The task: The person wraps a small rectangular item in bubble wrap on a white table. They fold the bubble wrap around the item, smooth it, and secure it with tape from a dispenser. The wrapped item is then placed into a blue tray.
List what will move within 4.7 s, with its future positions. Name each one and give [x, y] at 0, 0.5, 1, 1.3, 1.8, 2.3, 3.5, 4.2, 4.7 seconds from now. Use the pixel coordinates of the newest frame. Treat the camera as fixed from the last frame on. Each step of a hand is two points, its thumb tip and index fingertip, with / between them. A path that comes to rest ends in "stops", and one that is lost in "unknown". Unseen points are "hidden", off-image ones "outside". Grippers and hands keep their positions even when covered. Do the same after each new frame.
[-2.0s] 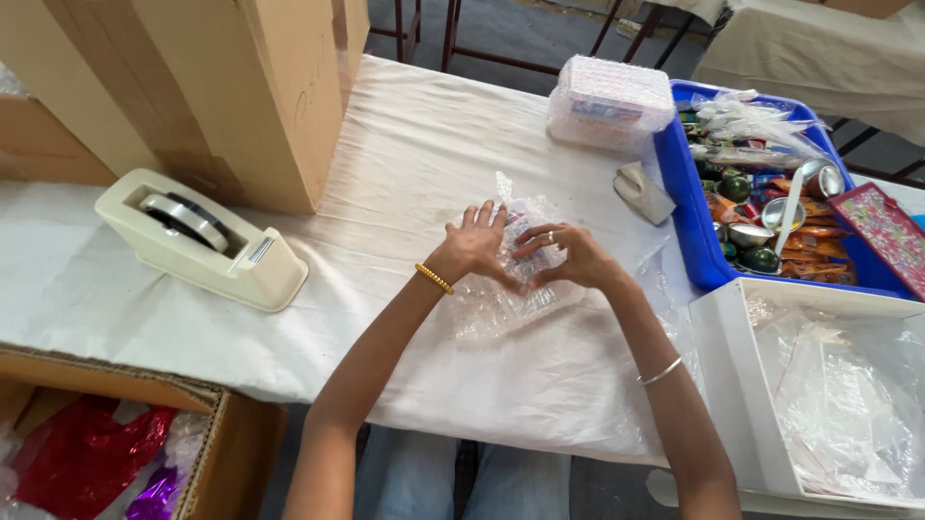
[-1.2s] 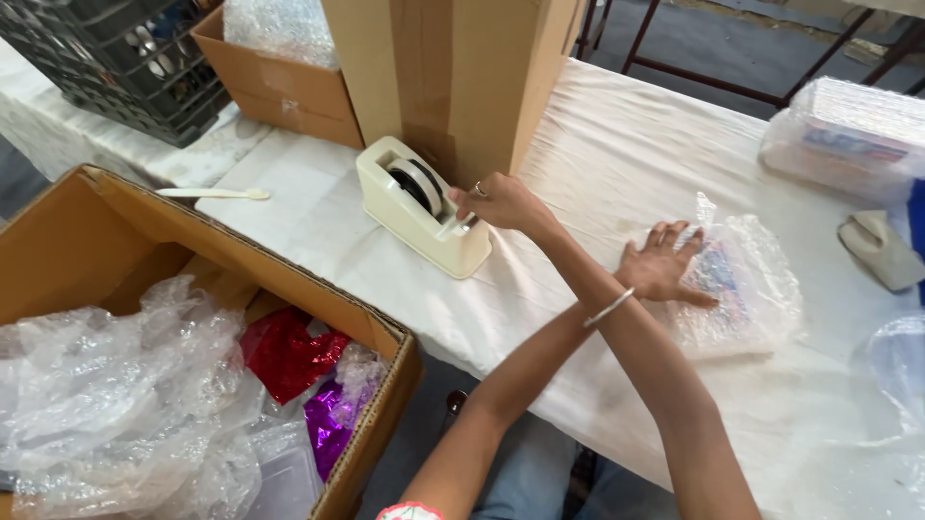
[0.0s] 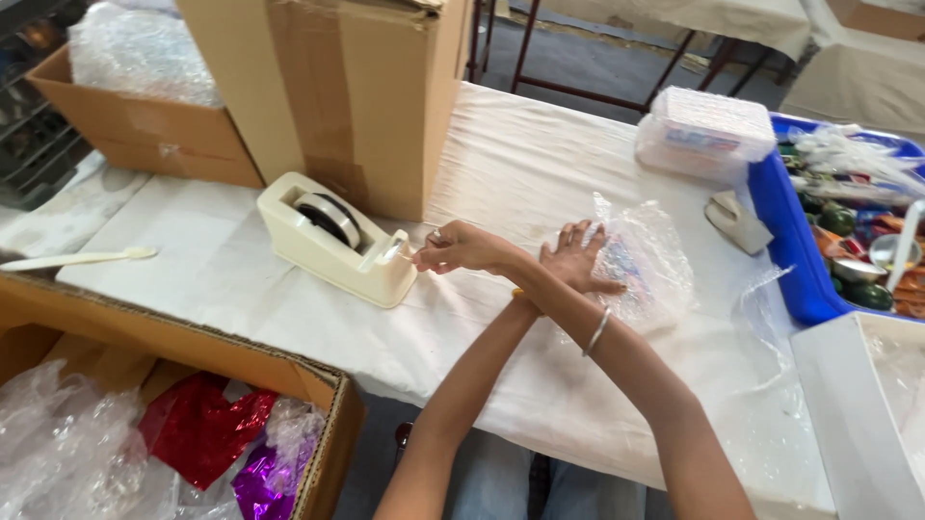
small box in loose bubble wrap: [636, 267] [619, 299] [612, 294] [612, 293] [617, 300] [621, 299] [608, 298] [585, 299] [587, 301]
strip of clear tape: [410, 256] [612, 232] [629, 296] [624, 287] hidden hidden hidden hidden hidden
left hand: [623, 295]/[599, 228] [624, 302]/[604, 236] [622, 304]/[602, 235] [621, 305]/[602, 236] [617, 306]/[602, 237] [624, 305]/[604, 236] [608, 254]/[584, 215] [550, 221]/[555, 220] [568, 239]/[575, 234]
right hand: [422, 256]/[433, 266] [623, 230]/[627, 247] [634, 319]/[662, 311] [634, 325]/[647, 297] [636, 310]/[640, 286] [636, 271]/[646, 219] [603, 257]/[636, 198] [588, 254]/[579, 250] [576, 257]/[583, 233]

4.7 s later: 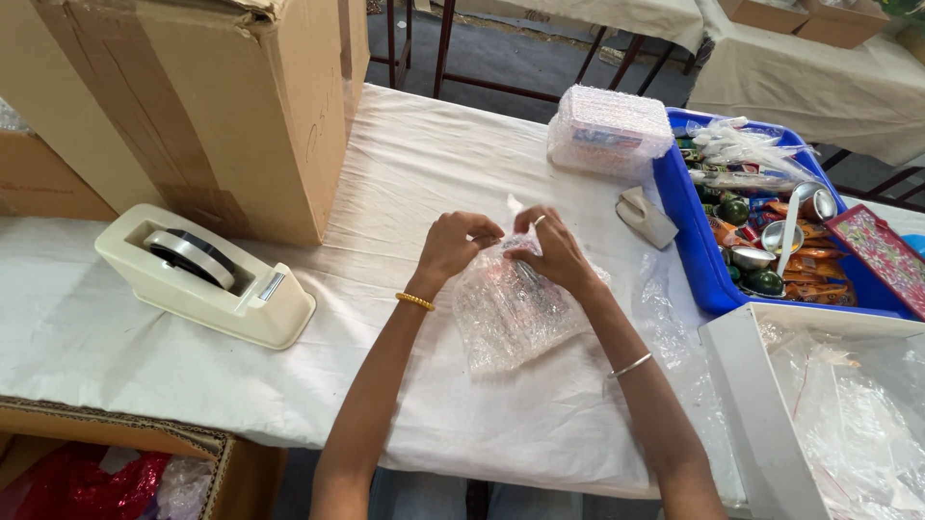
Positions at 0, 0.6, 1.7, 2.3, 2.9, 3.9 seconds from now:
small box in loose bubble wrap: [517, 299] [520, 297] [513, 289] [533, 276] [538, 279] [520, 295]
strip of clear tape: hidden hidden hidden hidden [255, 247] [518, 230]
left hand: [494, 238]/[501, 232] [499, 274]/[502, 233] [481, 254]/[489, 235] [489, 256]/[491, 235] [501, 254]/[503, 239] [492, 260]/[497, 251]
right hand: [503, 256]/[508, 230] [503, 250]/[521, 238] [511, 235]/[529, 227] [351, 245]/[357, 232] [259, 248]/[273, 265] [519, 211]/[518, 227]

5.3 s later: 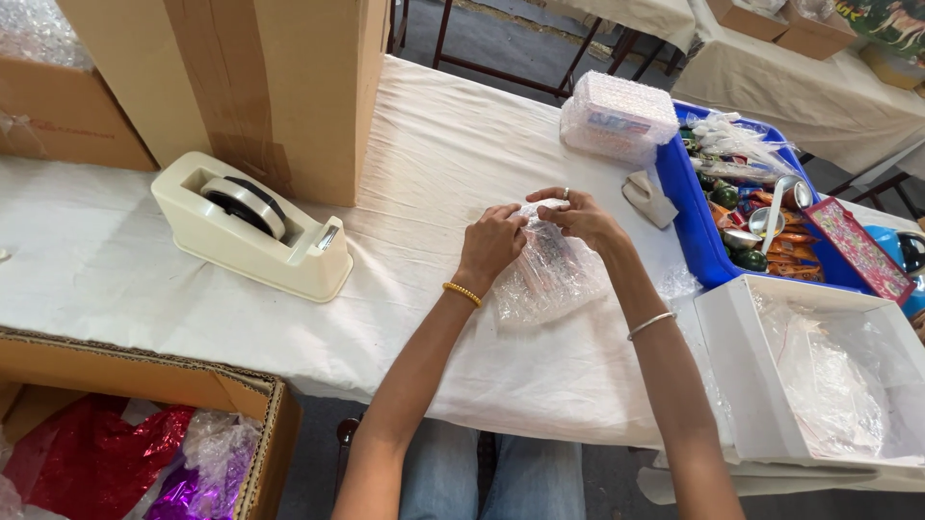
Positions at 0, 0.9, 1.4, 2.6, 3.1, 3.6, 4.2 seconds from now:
left hand: [519, 230]/[524, 221] [529, 217]/[523, 220] [530, 220]/[522, 217] [518, 217]/[518, 223] [506, 212]/[512, 219] [509, 199]/[490, 191] [521, 204]/[520, 201]

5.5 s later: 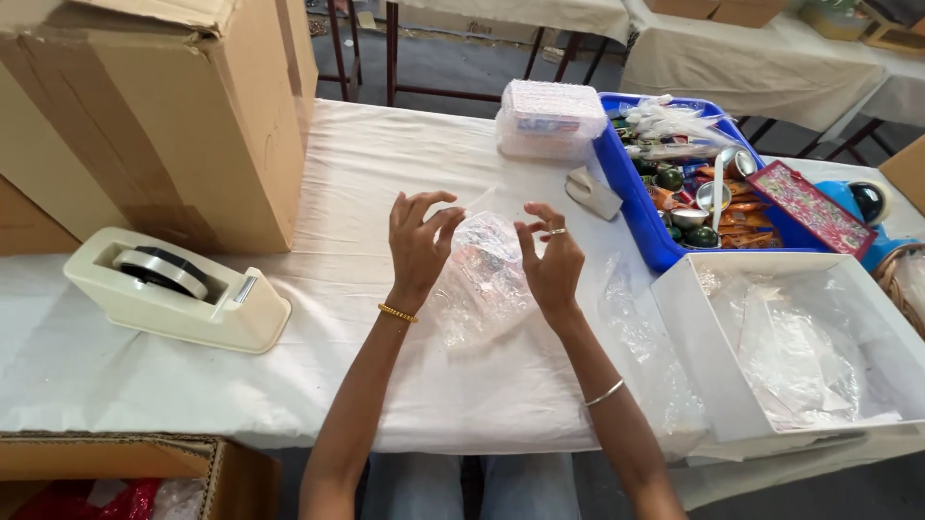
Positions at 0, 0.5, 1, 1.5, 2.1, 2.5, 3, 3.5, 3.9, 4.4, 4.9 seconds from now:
strip of clear tape: [480, 201] [479, 222] [483, 229] [520, 235] hidden hidden hidden hidden hidden hidden hidden
left hand: [461, 217]/[460, 215] [471, 229]/[469, 223] [475, 231]/[472, 230] [454, 218]/[412, 187] [443, 217]/[442, 216] [452, 218]/[454, 219] [453, 228]/[453, 228] [469, 237]/[465, 230] [483, 245]/[480, 235] [471, 242]/[476, 233] [479, 242]/[479, 234]
right hand: [515, 226]/[535, 213] [478, 251]/[500, 216] [487, 243]/[494, 228] [525, 225]/[529, 221] [468, 253]/[500, 200] [458, 240]/[501, 200] [469, 226]/[506, 196] [482, 192]/[500, 182] [480, 218]/[508, 205] [490, 239]/[527, 232] [503, 217]/[536, 198]

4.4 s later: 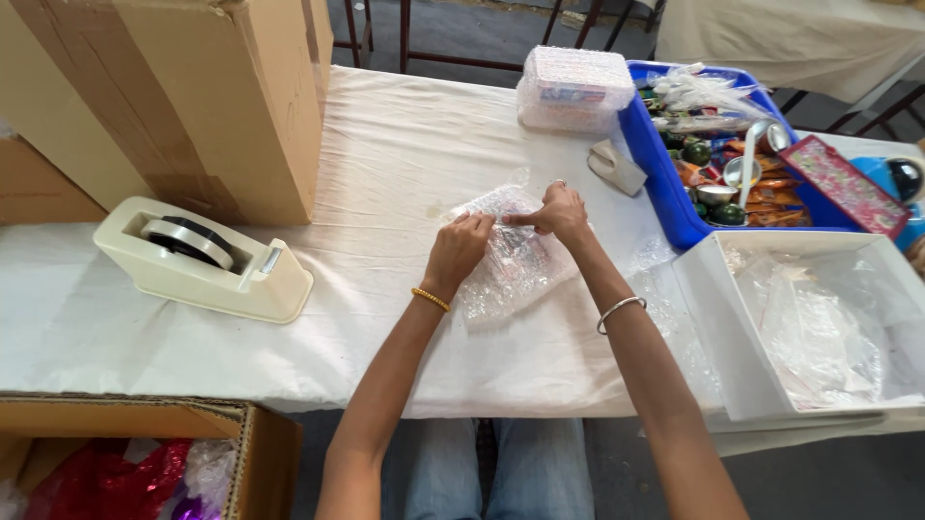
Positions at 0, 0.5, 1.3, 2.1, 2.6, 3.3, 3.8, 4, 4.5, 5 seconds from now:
small box in loose bubble wrap: [509, 254] [515, 253] [508, 272] [496, 242] [496, 236] [493, 244] [490, 254] [489, 253] [486, 260] [486, 260]
left hand: [486, 226]/[490, 216] [494, 226]/[494, 218] [489, 260]/[457, 231] [483, 241]/[467, 194] [473, 229]/[459, 208] [473, 223]/[460, 219] [476, 242]/[455, 226] [476, 241]/[455, 235] [454, 227]/[459, 232] [454, 223]/[470, 226]
right hand: [505, 223]/[543, 215] [519, 199]/[553, 179] [524, 267]/[545, 236] [504, 264]/[515, 195] [578, 210]/[595, 131] [506, 243]/[528, 207] [505, 263]/[521, 223] [505, 264]/[518, 225] [459, 302]/[452, 245] [446, 287]/[446, 232]

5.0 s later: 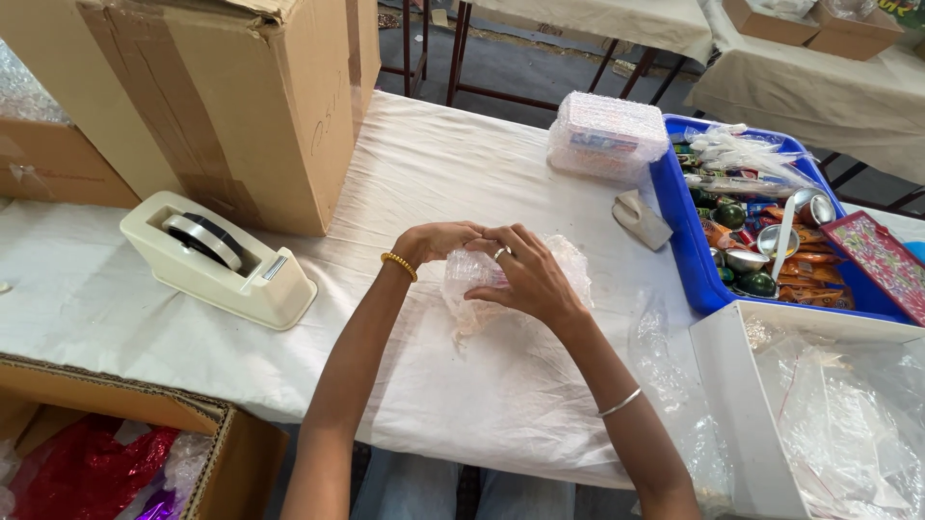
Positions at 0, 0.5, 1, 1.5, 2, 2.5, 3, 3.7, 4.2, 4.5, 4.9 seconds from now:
small box in loose bubble wrap: [509, 279] [512, 280] [540, 263] [545, 208] [518, 238] [494, 231] [498, 243] [493, 242] [514, 240] stops
left hand: [483, 241]/[498, 246] [489, 241]/[496, 239] [457, 197]/[461, 204] [534, 259]/[512, 198] [508, 220]/[495, 182] [530, 213]/[502, 170] [542, 237]/[538, 196] [546, 234]/[537, 197] [552, 235]/[545, 199] stops
right hand: [466, 301]/[473, 247] [463, 298]/[482, 248] [497, 274]/[505, 230] [507, 223]/[538, 196] [520, 218]/[522, 198] [540, 208]/[541, 210] [553, 220]/[546, 206] [548, 231]/[548, 203] [348, 235]/[342, 224] [263, 251]/[282, 264] [286, 247]/[303, 259]

